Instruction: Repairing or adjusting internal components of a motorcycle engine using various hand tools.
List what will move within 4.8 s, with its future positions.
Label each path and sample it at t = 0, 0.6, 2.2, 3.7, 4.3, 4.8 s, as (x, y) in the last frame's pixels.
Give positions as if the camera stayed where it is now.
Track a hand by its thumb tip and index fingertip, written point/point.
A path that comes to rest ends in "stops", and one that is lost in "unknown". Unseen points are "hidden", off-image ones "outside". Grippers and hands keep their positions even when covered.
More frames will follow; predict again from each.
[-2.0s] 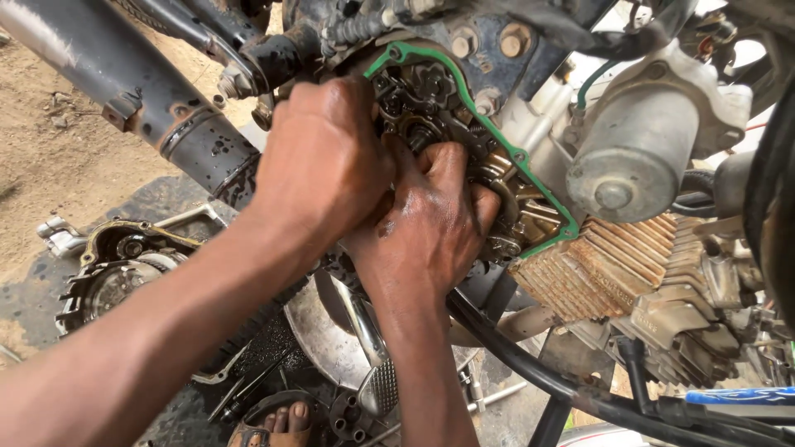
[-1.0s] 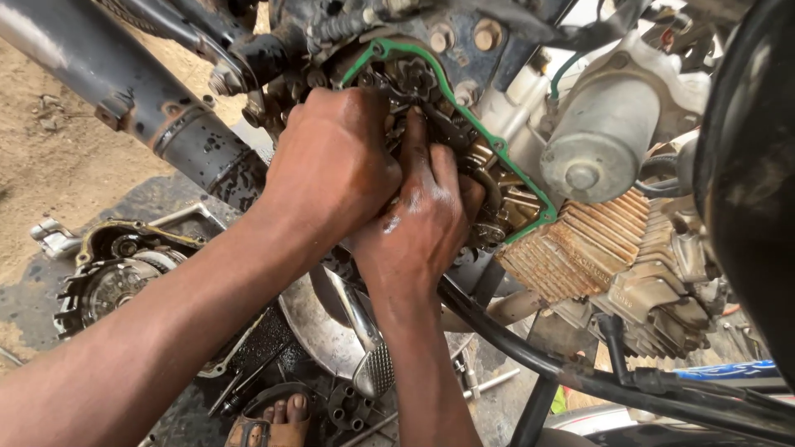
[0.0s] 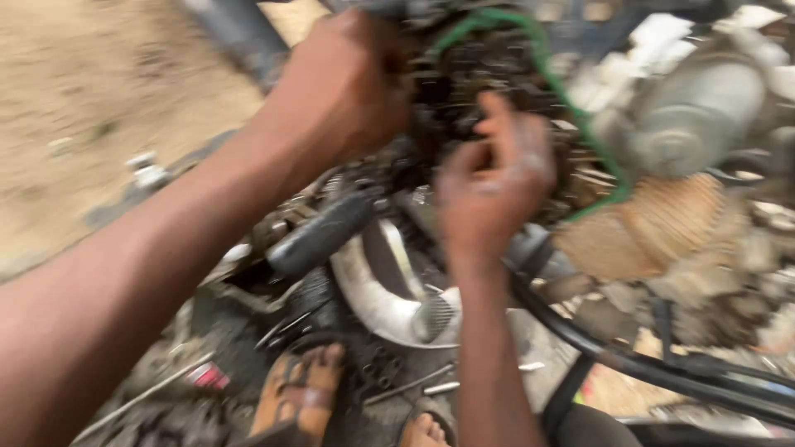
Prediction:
yellow T-handle socket wrench: hidden outside (28, 372) hidden hidden (207, 212)
L-shaped metal hex key: hidden (312, 158) (397, 216) hidden (364, 227) hidden
left hand: (396, 80)/(395, 74) (220, 172)/(243, 166) outside unknown
right hand: (482, 148)/(487, 91) (343, 139)/(353, 139) (392, 203)/(390, 201) (381, 218)/(379, 207) (377, 214)/(371, 206) (371, 218)/(368, 216)

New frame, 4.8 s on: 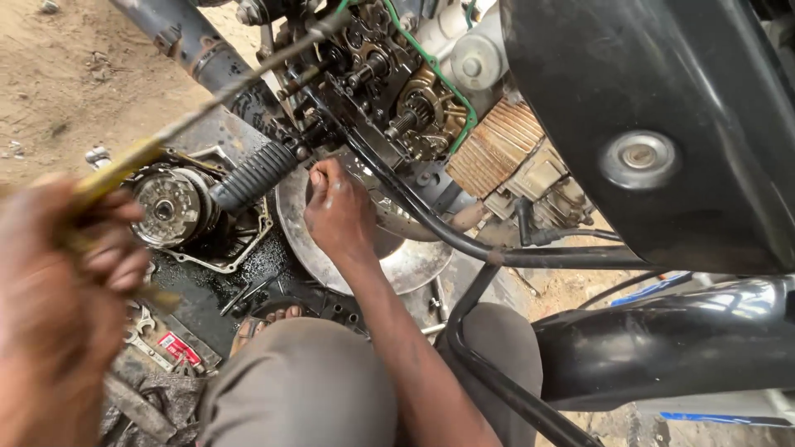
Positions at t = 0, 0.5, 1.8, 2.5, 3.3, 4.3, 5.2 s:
yellow T-handle socket wrench: (159, 142) (201, 120) (204, 107) (198, 118) (207, 118) (222, 107) (233, 91)
left hand: (44, 189)/(97, 203) (115, 149)/(143, 160) (194, 121)/(183, 104) (164, 117)/(170, 132) (184, 138)/(178, 144) (205, 121)/(183, 123) (213, 119)/(210, 86)
right hand: (317, 178)/(315, 178) (318, 176)/(317, 175) (321, 180)/(319, 180) (321, 180)/(320, 179) (323, 177)/(321, 175) (350, 86)/(329, 89) (373, 73)/(344, 71)

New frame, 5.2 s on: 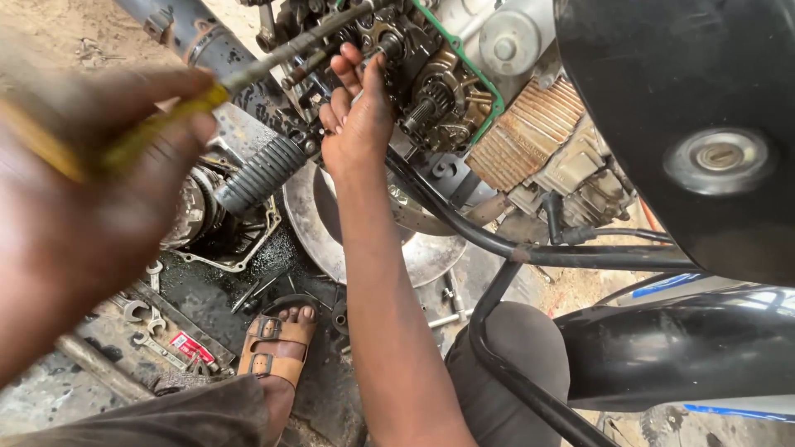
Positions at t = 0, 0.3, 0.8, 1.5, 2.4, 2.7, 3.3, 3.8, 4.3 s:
yellow T-handle socket wrench: (224, 91) (249, 125) (204, 90) (220, 101) (196, 75) (206, 78) (222, 107) stops
splined transmission shaft: (381, 52) (390, 55) (394, 52) (385, 47) (389, 45) (390, 42) (392, 47) stops
left hand: (202, 127)/(197, 86) (222, 191)/(247, 130) (184, 119)/(189, 91) (195, 147)/(209, 95) (70, 179)/(78, 120) (125, 167)/(134, 184) (134, 134)/(165, 117) (152, 138)/(188, 119) (156, 137)/(187, 119)
right hand: (382, 56)/(350, 54) (386, 57)/(358, 60) (390, 58)/(364, 59) (380, 47)/(354, 49) (388, 46)/(369, 45) (390, 48)/(361, 47) (389, 48)/(361, 51) (388, 39)/(365, 52) (390, 42)/(367, 52)

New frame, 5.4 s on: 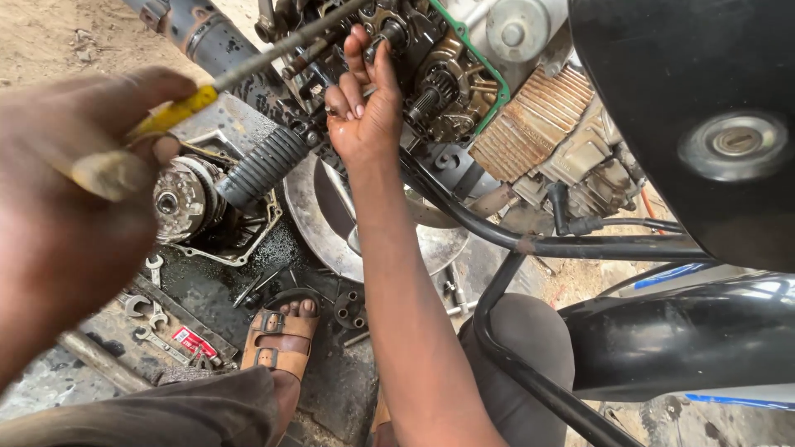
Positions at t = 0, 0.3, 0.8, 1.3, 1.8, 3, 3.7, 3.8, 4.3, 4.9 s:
yellow T-handle socket wrench: (211, 91) (230, 98) (213, 92) (218, 92) (216, 71) (217, 75) (215, 82) (215, 78) (212, 77) (223, 82)
splined transmission shaft: (383, 41) (392, 38) stops
left hand: (179, 136)/(190, 90) (190, 138)/(203, 90) (177, 136)/(193, 82) (178, 128)/(194, 76) (183, 150)/(199, 59) (184, 156)/(201, 64) (171, 126)/(188, 76) (164, 124)/(194, 69) (166, 121)/(197, 66) (175, 133)/(201, 79)

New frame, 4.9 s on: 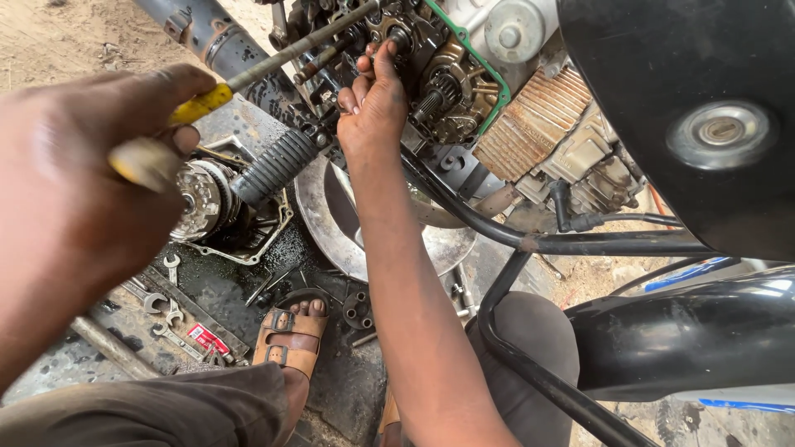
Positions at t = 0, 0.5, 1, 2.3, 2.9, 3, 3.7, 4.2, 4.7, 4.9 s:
yellow T-handle socket wrench: (227, 89) (223, 100) (222, 100) (237, 114) (227, 97) (223, 104) (248, 108) (240, 101) (231, 90) (231, 76)
L-shaped metal hex key: hidden (331, 104) (330, 100) (335, 74) (336, 95) hidden hidden hidden (335, 98) (336, 99)
left hand: (182, 137)/(206, 86) (154, 122)/(197, 111) (165, 124)/(183, 99) (164, 135)/(218, 170) (154, 109)/(198, 165) (128, 99)/(164, 151) (162, 198)/(136, 168) (147, 154)/(81, 141) (147, 151)/(117, 146) (153, 155)/(120, 143)
right hand: (394, 43)/(375, 52) (397, 46)/(369, 43) (391, 41)/(372, 44) (377, 48)/(371, 39) (394, 46)/(370, 42) (395, 47)/(369, 41) (381, 35)/(375, 34) (384, 45)/(372, 42) (374, 47)/(373, 46) (391, 37)/(370, 38)

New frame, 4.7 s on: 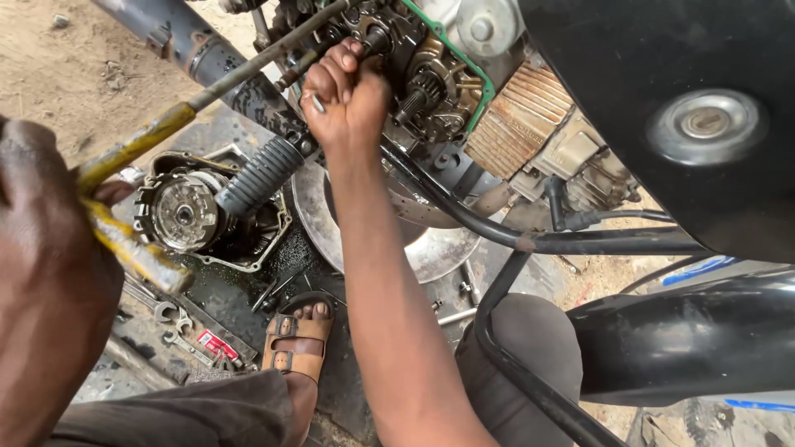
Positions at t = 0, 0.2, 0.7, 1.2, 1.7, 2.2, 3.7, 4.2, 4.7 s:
left hand: (103, 177)/(67, 175) (108, 181)/(67, 173) (91, 167)/(126, 193) (87, 166)/(130, 202) (77, 160)/(123, 200) (81, 155)/(119, 195) (130, 170)/(113, 181) (126, 168)/(118, 183) (129, 165)/(115, 190)
right hand: (355, 50)/(354, 48) (371, 38)/(348, 41) (366, 43)/(349, 39) (376, 48)/(347, 44) (365, 37)/(346, 36) (364, 39)/(344, 34) (375, 50)/(358, 45) (360, 45)/(355, 41) (361, 53)/(350, 46)

